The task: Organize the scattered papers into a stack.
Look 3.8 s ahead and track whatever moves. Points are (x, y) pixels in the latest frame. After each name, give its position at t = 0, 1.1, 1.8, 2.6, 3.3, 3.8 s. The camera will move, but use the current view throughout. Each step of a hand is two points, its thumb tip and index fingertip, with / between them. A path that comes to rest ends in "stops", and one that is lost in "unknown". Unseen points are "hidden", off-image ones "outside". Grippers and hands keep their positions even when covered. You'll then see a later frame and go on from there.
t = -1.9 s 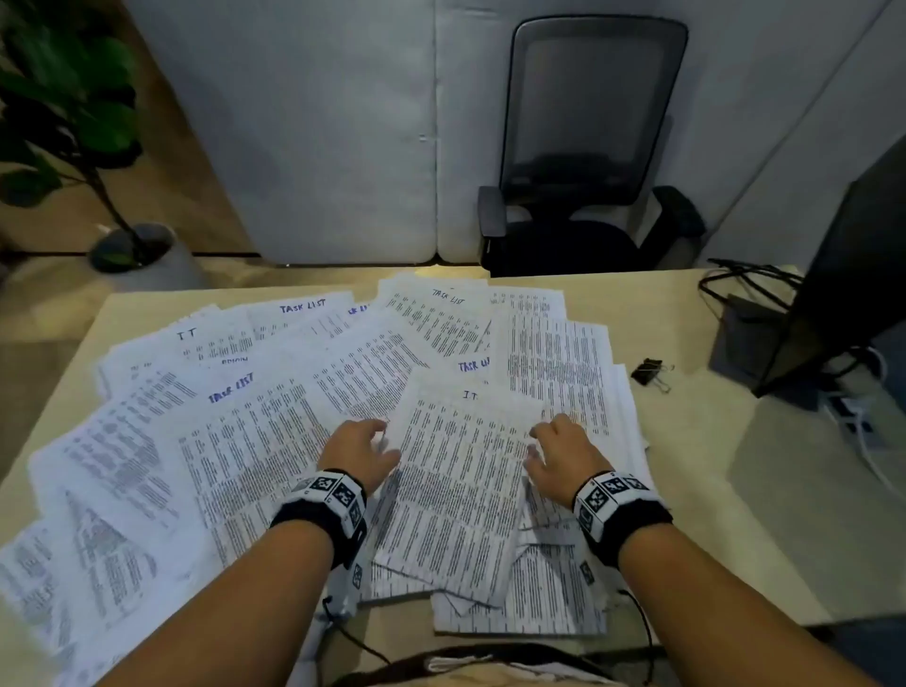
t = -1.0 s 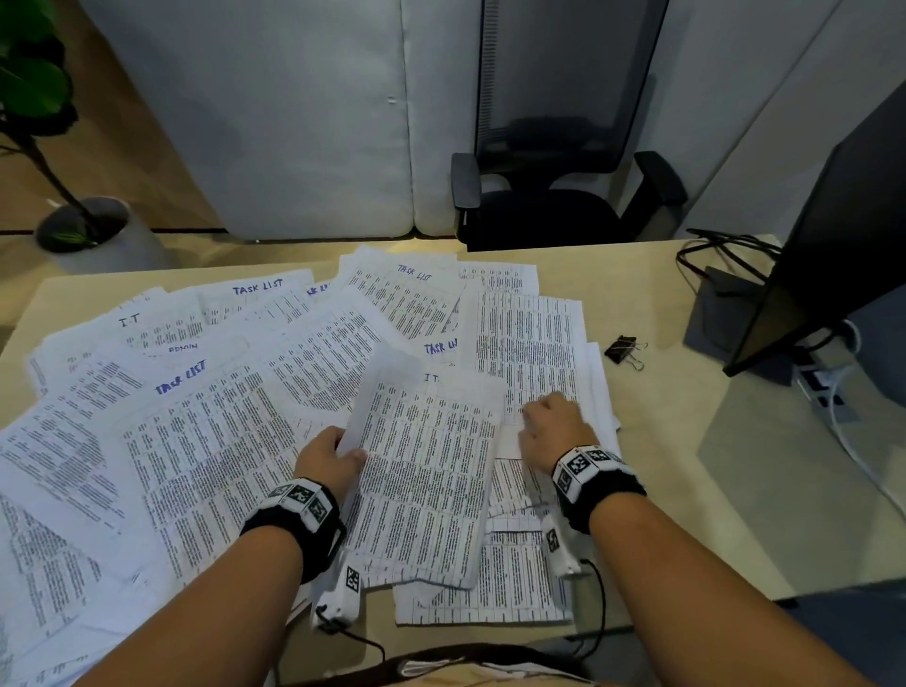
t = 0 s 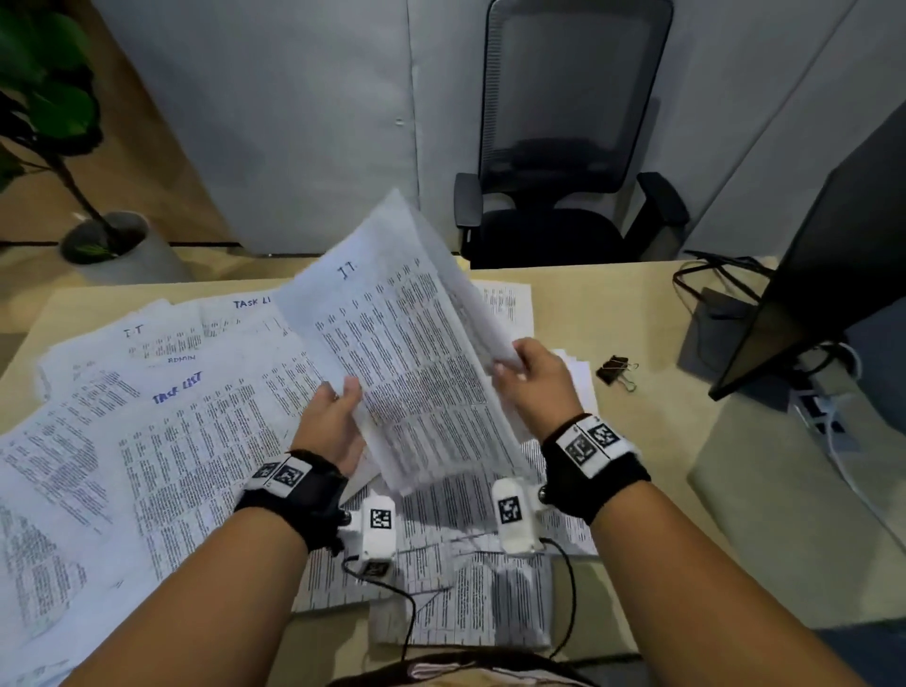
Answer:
gathered stack of printed papers: (399, 354) (360, 477) (358, 470) (347, 378) (344, 448) (314, 460)
left hand: (359, 379)/(357, 386) (296, 481)/(281, 462) (283, 459)/(257, 425) (275, 404)/(242, 342) (208, 506)/(153, 472) (133, 501)/(136, 492)
right hand: (495, 362)/(498, 364) (484, 428)/(484, 418) (516, 349)/(512, 310) (412, 385)/(440, 364) (395, 409)/(393, 401) (362, 436)/(368, 429)

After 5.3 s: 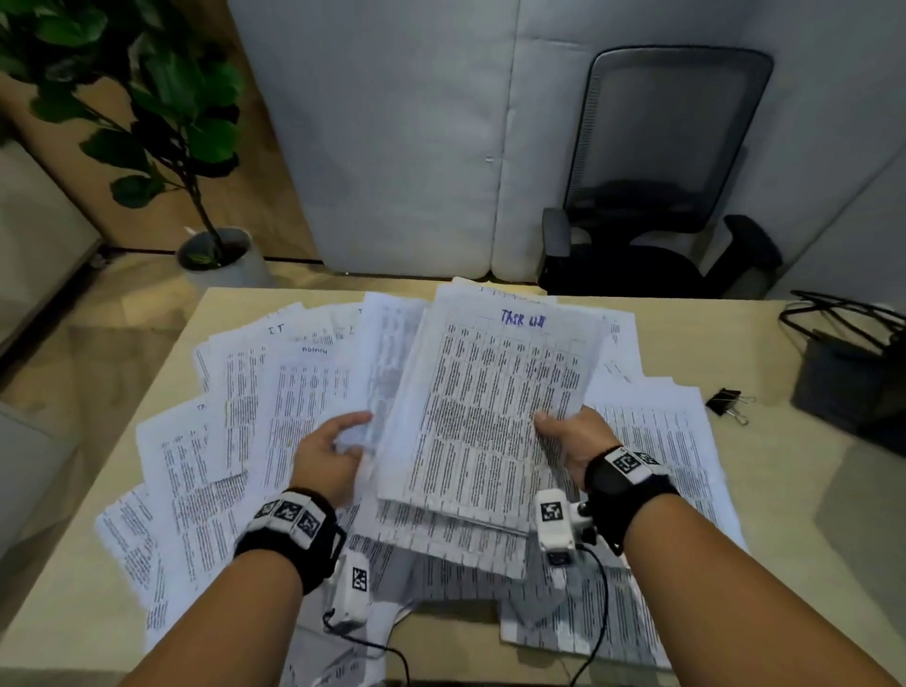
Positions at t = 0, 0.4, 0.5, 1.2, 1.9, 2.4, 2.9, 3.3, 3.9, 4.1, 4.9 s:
gathered stack of printed papers: (484, 414) (510, 470) (512, 475) (474, 438) (527, 455) (531, 419) (517, 386) (523, 381) (521, 455) stops
printed sheet: hidden (377, 490) (374, 489) (351, 403) hidden hidden hidden hidden hidden hidden hidden
printed sheet: hidden (426, 376) (426, 376) (427, 384) (427, 393) (431, 394) hidden hidden hidden hidden hidden
printed sheet: (665, 453) (665, 453) (665, 453) (665, 453) (665, 453) (665, 453) (665, 453) (665, 453) (639, 460) (639, 469) (654, 402)
left hand: (356, 451)/(372, 418) (351, 485)/(325, 433) (363, 496)/(300, 442) (304, 393)/(317, 385) (414, 429)/(382, 427) (402, 414)/(413, 408) (437, 364)/(443, 370) (468, 372)/(458, 340) (464, 443)/(445, 427) (460, 454)/(433, 436) (461, 453)/(431, 441)
right hand: (525, 415)/(534, 411) (567, 464)/(568, 436) (573, 472)/(567, 460) (515, 445)/(516, 435) (584, 454)/(584, 449) (579, 416)/(589, 417) (559, 381)/(568, 364) (578, 385)/(610, 330) (685, 443)/(681, 430) (693, 465)/(711, 443) (719, 372)/(711, 368)

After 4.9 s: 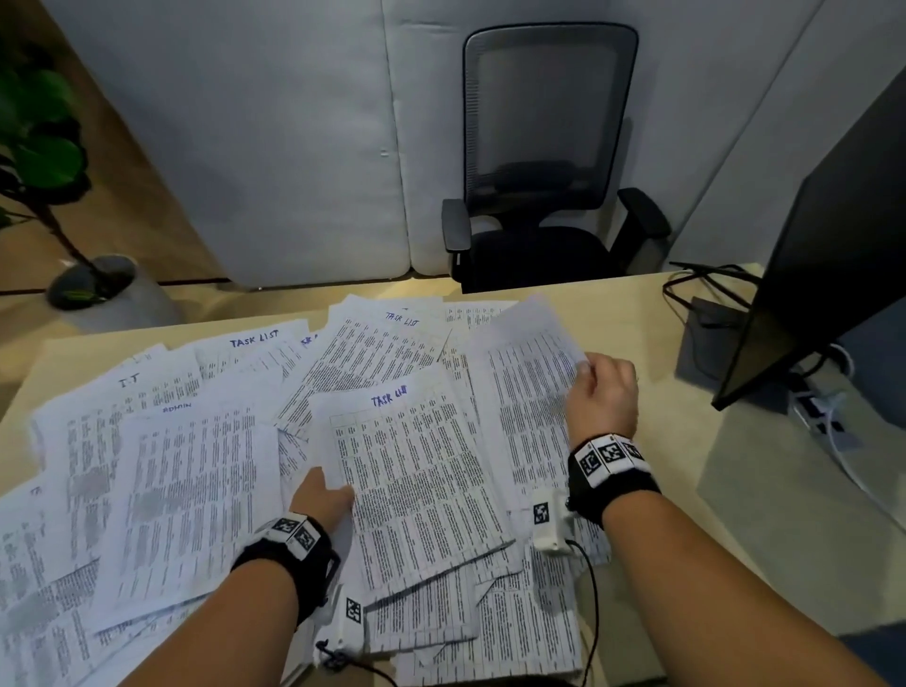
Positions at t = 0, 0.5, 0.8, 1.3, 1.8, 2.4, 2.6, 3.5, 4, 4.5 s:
gathered stack of printed papers: (413, 482) (365, 553) (366, 494) (377, 478) (373, 476) (375, 475) (377, 473) (354, 471) (357, 461) (318, 456)
printed sheet: (531, 404) (392, 402) (389, 493) hidden hidden hidden hidden hidden hidden hidden
sheet headed TASK LIST: hidden hidden hidden hidden (475, 403) (469, 368) (437, 307) (397, 454) (362, 460) (318, 456)
sheet headed IT: hidden hidden hidden hidden hidden hidden hidden (483, 397) (464, 425) (414, 407)
left hand: (348, 486)/(319, 477) (292, 459)/(308, 437) (303, 467)/(300, 459) (305, 476)/(297, 450) (298, 486)/(295, 466) (300, 488)/(296, 468) (302, 485)/(297, 469) (301, 464)/(298, 462) (287, 463)/(272, 441) (242, 476)/(223, 459)
right hand: (587, 364)/(581, 360) (461, 353)/(453, 366) (443, 430)/(442, 434) (481, 446)/(481, 447) (515, 407)/(518, 428) (523, 375)/(523, 383) (497, 343)/(498, 345) (464, 424)/(464, 440) (460, 441)/(477, 418) (437, 375)/(438, 381)

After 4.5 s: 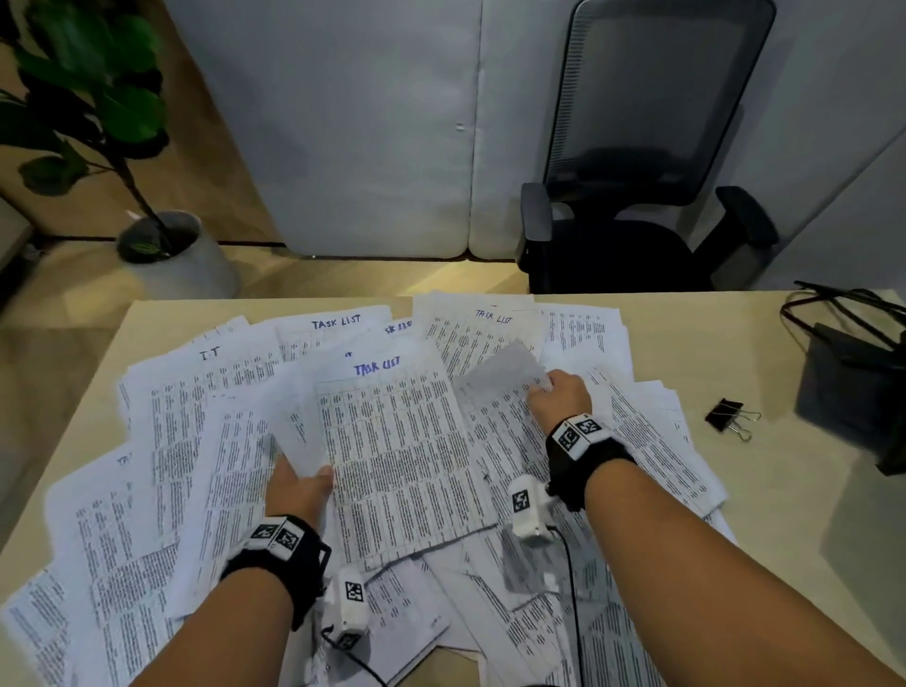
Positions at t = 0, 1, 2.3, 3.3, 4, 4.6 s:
gathered stack of printed papers: (401, 456) (456, 468) (488, 472) (523, 380) (495, 466) (521, 456)
sheet headed TASK LIST: (401, 456) (456, 468) hidden hidden hidden hidden
sheet headed IT: (507, 418) (520, 299) (493, 465) hidden hidden hidden
printed sheet: (654, 439) (654, 439) (654, 439) hidden (625, 457) (650, 420)
left hand: (327, 470)/(307, 449) (385, 460)/(385, 446) (412, 427)/(425, 454) (449, 365)/(427, 329) (434, 464)/(428, 448) (464, 444)/(450, 431)
right hand: (537, 386)/(535, 393) (574, 332)/(579, 338) (563, 390)/(574, 423) (596, 372)/(629, 340) (639, 490)/(677, 472) (623, 442)/(612, 430)

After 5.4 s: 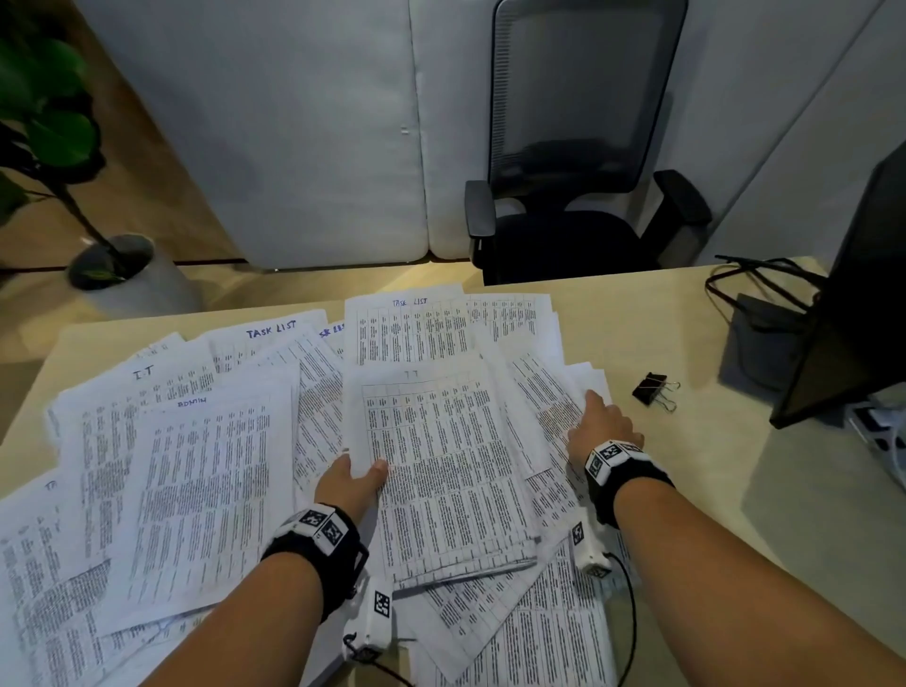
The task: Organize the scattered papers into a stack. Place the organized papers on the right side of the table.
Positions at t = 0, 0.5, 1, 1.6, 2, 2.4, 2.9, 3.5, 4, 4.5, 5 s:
gathered stack of printed papers: (443, 475) (434, 472) (427, 474) (294, 470) (288, 451) (387, 368) (472, 385) (497, 398) (495, 389) (599, 507) (669, 533)
printed sheet: (545, 404) (518, 320) (427, 474) hidden hidden hidden hidden hidden hidden hidden hidden
left hand: (385, 457)/(360, 456) (371, 472)/(349, 456) (380, 468)/(363, 457) (214, 507)/(217, 504) (207, 490)/(214, 474) (310, 390)/(313, 369) (390, 367)/(385, 342) (394, 379)/(404, 377) (416, 399)/(417, 389) (540, 495)/(544, 456) (612, 528)/(612, 492)
right hand: (574, 430)/(588, 399) (548, 335)/(545, 329) (480, 453)/(499, 450) (484, 474)/(509, 431) (451, 454)/(477, 422) (456, 381)/(475, 345) (542, 389)/(558, 352) (551, 414)/(581, 359) (556, 406)/(557, 387) (678, 493)/(672, 462) (755, 502)/(748, 451)

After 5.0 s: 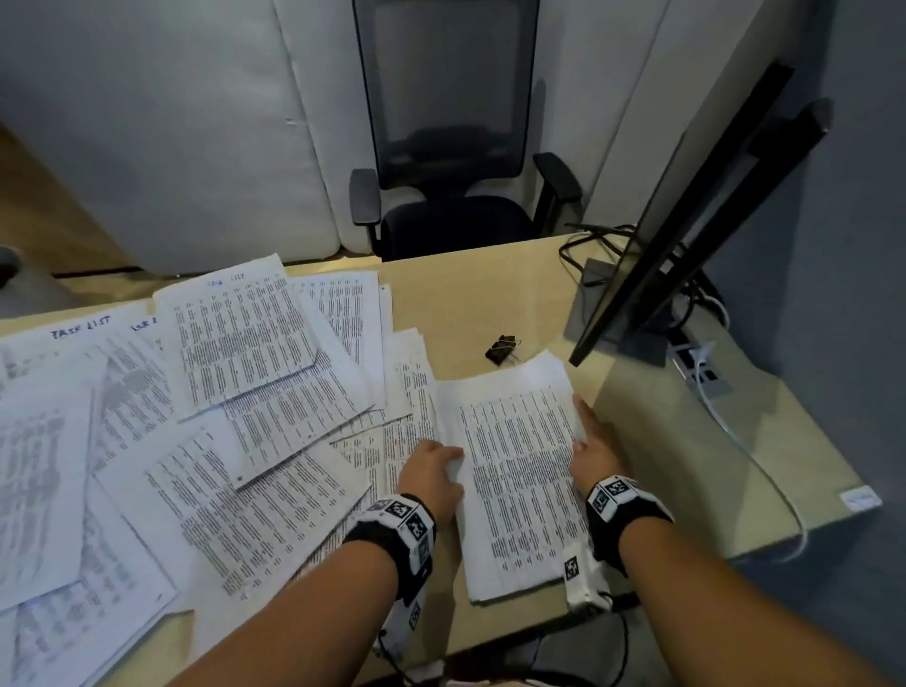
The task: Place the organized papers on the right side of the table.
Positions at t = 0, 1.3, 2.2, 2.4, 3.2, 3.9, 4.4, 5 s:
gathered stack of printed papers: (517, 479) (539, 457) stops
off-white sheet headed TASK LIST: (236, 336) (236, 336) (218, 351) (231, 351) (188, 485) (185, 504) (143, 491) (215, 485)
printed sheet with punched holes: (297, 411) (292, 411) (250, 487) (239, 497) hidden hidden hidden hidden
sheet headed ADMIN: (31, 496) (31, 496) (31, 496) (31, 496) outside outside outside outside
left hand: (455, 479)/(460, 447) (224, 488)/(214, 467) (142, 493)/(165, 442) (129, 512)/(168, 466) outside/(22, 466) (68, 499)/(92, 471) outside outside
right hand: (582, 439)/(577, 395) (350, 453)/(353, 450) (288, 392)/(305, 359) (286, 391)/(321, 343) (300, 397)/(279, 398) (230, 412)/(198, 366) (215, 394)/(210, 398) (277, 411)/(273, 416)

